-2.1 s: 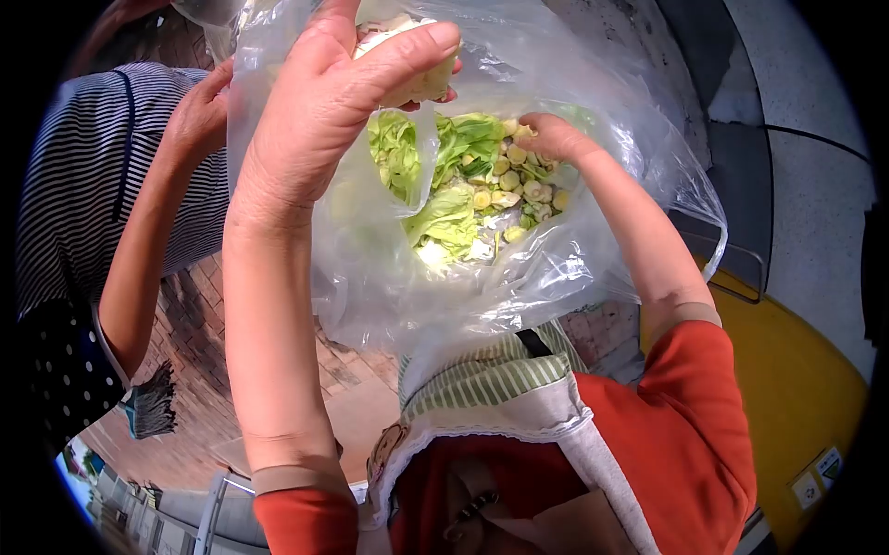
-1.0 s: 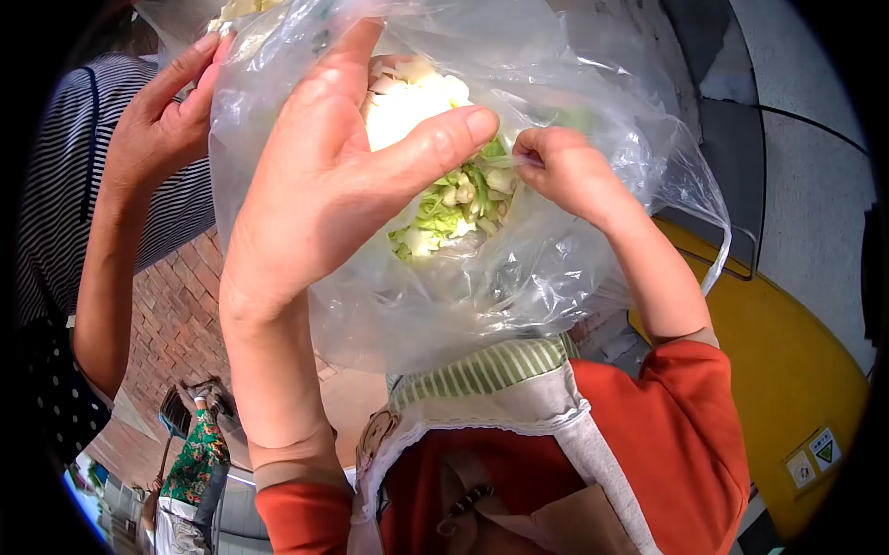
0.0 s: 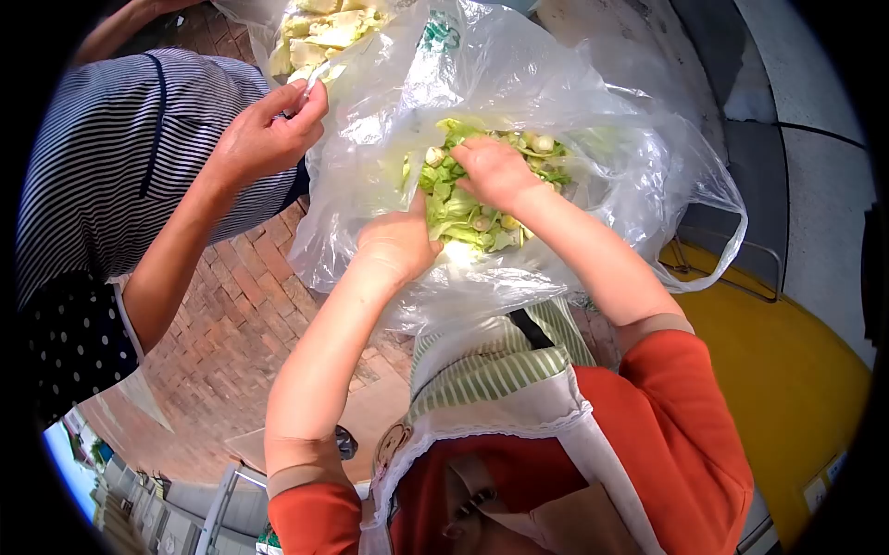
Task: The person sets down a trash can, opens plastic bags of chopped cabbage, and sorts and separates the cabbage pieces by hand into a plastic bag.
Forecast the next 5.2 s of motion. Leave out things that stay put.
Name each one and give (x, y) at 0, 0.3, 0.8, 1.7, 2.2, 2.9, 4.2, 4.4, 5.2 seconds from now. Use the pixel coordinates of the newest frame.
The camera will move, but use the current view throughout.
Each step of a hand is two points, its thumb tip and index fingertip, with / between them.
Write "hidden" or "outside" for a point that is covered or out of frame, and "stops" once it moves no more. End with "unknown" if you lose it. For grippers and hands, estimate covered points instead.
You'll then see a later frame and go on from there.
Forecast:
large clear plastic bag of cabbage scraps: (493, 187) (489, 186) (497, 183) (471, 178) (471, 178) (471, 178) (471, 178) (471, 178) (429, 204)
long pale cabbage slice: hidden hidden hidden hidden hidden hidden (385, 141) (411, 152) outside
left hand: (415, 235)/(389, 192) (383, 201)/(361, 153) (385, 223)/(384, 200) outside (440, 234)/(434, 207) (370, 194)/(360, 177) (377, 174)/(367, 159) (362, 169)/(350, 154) (385, 263)/(379, 233)
right hand: (458, 180)/(451, 161) (462, 181)/(448, 160) (422, 168)/(404, 156) (519, 233)/(497, 205) (493, 207)/(483, 194) (432, 230)/(429, 226) (382, 142)/(383, 136) (420, 172)/(425, 158) outside

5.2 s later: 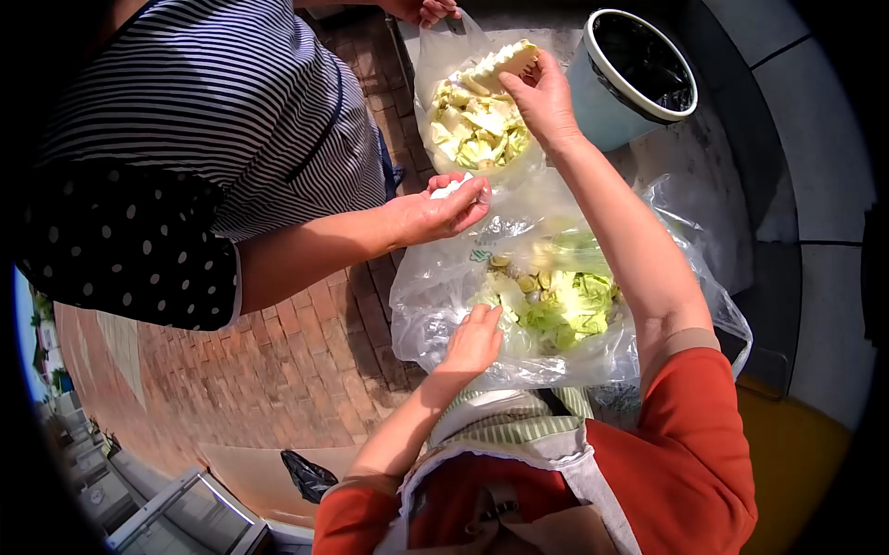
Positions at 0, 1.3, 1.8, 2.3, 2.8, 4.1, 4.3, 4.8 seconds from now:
large clear plastic bag of cabbage scraps: (542, 284) (591, 278) (571, 284) (605, 279) (599, 273) (534, 261) (534, 261) (557, 271)
left hand: (497, 324)/(497, 299) (517, 326)/(532, 315) (512, 248)/(488, 227) (550, 243)/(540, 245) (540, 270)/(534, 249) (491, 320)/(485, 268) (487, 323)/(482, 272) (489, 338)/(501, 292)
right hand: (500, 73)/(514, 51) (621, 325)/(622, 321) (588, 362)/(595, 358) (598, 358)/(600, 358) (590, 354)/(594, 351) (542, 259)/(535, 250) (530, 267)/(525, 257) (623, 355)/(620, 323)

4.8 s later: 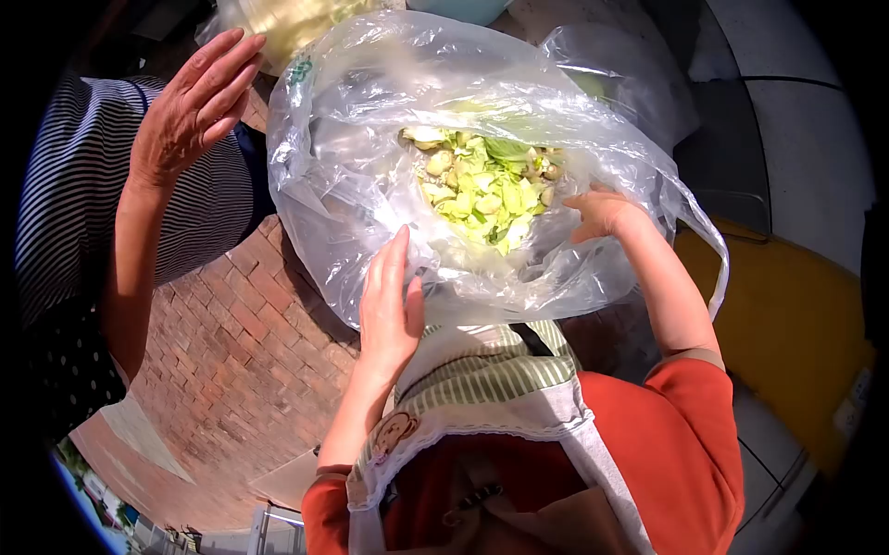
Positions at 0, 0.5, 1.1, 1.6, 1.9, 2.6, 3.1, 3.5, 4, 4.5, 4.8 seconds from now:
large clear plastic bag of cabbage scraps: (472, 173) (527, 188) (623, 236) (570, 215) (561, 248) (519, 180) (629, 175) (520, 165) (519, 173) (515, 169) (538, 177)
clear plastic bag with a few green leaves: (618, 83) (618, 83) (618, 83) (618, 83) (618, 83) (618, 83) (618, 83) (618, 83) (605, 89) (612, 70) (656, 70)
left hand: (413, 287)/(400, 232) (441, 302)/(433, 250) (510, 312)/(521, 267) (383, 331)/(317, 327) (414, 348)/(359, 303) (451, 274)/(462, 222) (617, 233)/(635, 175) (605, 239)/(597, 210) (579, 236)/(573, 201) (534, 245)/(528, 221) (515, 214)/(515, 203)
right hand: (583, 243)/(567, 206) (626, 326)/(621, 271) (745, 325)/(744, 290) (673, 370)/(667, 340) (693, 362)/(704, 335) (595, 236)/(627, 176) (771, 227)/(766, 201) (654, 163)/(683, 140) (648, 148)/(673, 119) (672, 115)/(666, 94) (725, 122)/(719, 100)

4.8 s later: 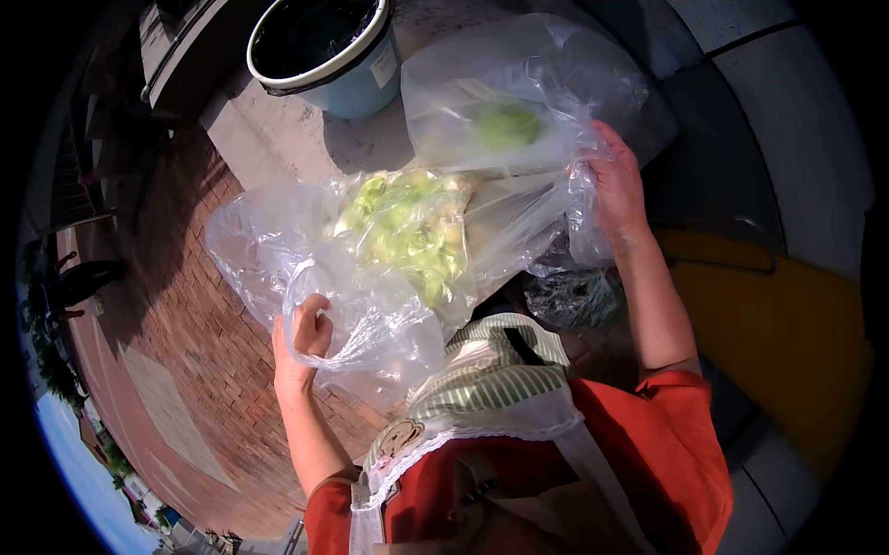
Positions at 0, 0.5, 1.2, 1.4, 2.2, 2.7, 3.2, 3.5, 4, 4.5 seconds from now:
large clear plastic bag of cabbage scraps: (375, 271) (354, 246) (329, 349) (308, 289) (338, 278) (326, 298) (286, 273) (313, 274) (359, 283) (353, 254)
clear plastic bag with a few green leaves: (521, 111) (696, 243) (247, 328) (300, 342) (331, 325) (359, 283) hidden hidden hidden hidden
left hand: (316, 313)/(319, 305) (343, 300)/(329, 269) (254, 381)/(254, 365) (312, 367)/(311, 350) (310, 352)/(309, 344) (222, 364)/(234, 353) (123, 458)/(123, 445) (132, 453)/(124, 429) (183, 436)/(190, 407) (368, 287)/(369, 276)
right hand: (588, 153)/(582, 123) (839, 397)/(854, 329) (398, 382)/(366, 354) (401, 356)/(375, 327) (459, 332)/(436, 310) (460, 282)/(460, 267) (307, 338)/(297, 335) (326, 279)/(321, 263) (421, 283)/(482, 236) (364, 474)/(350, 408)

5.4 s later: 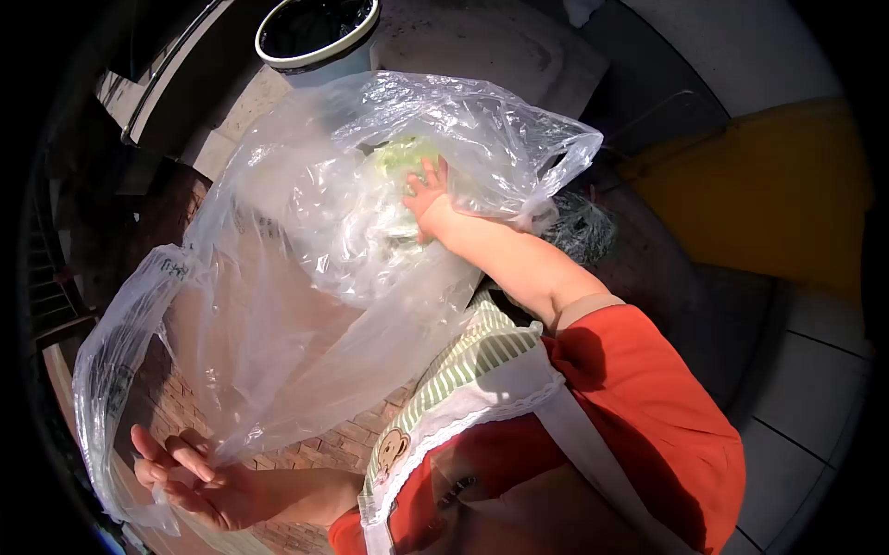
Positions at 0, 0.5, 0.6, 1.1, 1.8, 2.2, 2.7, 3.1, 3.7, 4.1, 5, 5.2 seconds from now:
large clear plastic bag of cabbage scraps: (368, 229) (342, 254) (348, 237) (402, 152) (423, 163) stops
light blue trash can with black liner: (320, 35) (320, 35) (320, 35) (320, 35) (320, 35) (320, 35) (320, 35) (242, 80) (265, 509) outside outside outside
left hand: (175, 473)/(175, 448) (251, 408)/(227, 392) (319, 403)/(278, 382) (543, 217)/(520, 178) (317, 488)/(313, 468) outside unknown
right hand: (426, 229)/(418, 189) (566, 293)/(554, 257) (565, 256)/(568, 163) (498, 219)/(479, 145) (328, 402)/(319, 368) (219, 252)/(240, 249) (292, 52)/(292, 70) (241, 133)/(247, 131) (259, 501)/(268, 501) outside outside outside

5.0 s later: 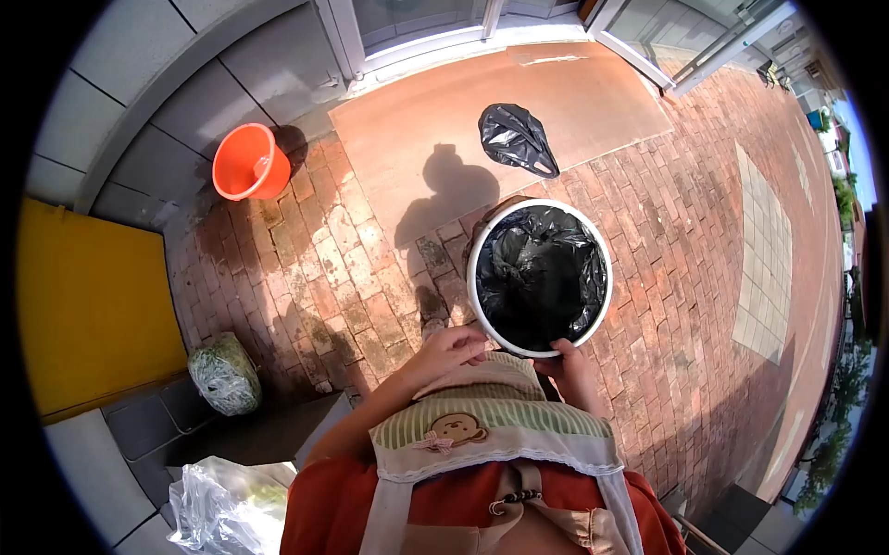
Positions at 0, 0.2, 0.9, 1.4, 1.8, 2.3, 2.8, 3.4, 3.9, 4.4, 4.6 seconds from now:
light blue trash can with black liner: (539, 277) (573, 223) (606, 173) (584, 189) (579, 196) (577, 202) (586, 185) (604, 162) (538, 171) (343, 375) (320, 504)
black plastic bag of greens: (515, 139) (515, 139) (515, 139) (515, 139) (513, 134) (530, 120) (539, 110) (525, 90) (425, 231) (383, 495) (414, 553)
left hand: (475, 345)/(481, 346) (491, 274)/(494, 270) (538, 140)/(537, 137) (535, 133)/(541, 129) (522, 137)/(528, 135) (533, 92)/(533, 99) (534, 76)/(535, 80) (512, 74)/(514, 73) (438, 288)/(428, 270) outside/(402, 549) outside
right hand: (554, 341)/(543, 338) (589, 273)/(583, 270) (620, 184)/(617, 188) (591, 184)/(594, 187) (585, 188)/(587, 191) (584, 194)/(585, 200) (593, 180)/(592, 185) (616, 179)/(613, 178) (578, 195)/(571, 195) (384, 360)/(374, 353) (327, 487)/(330, 484)

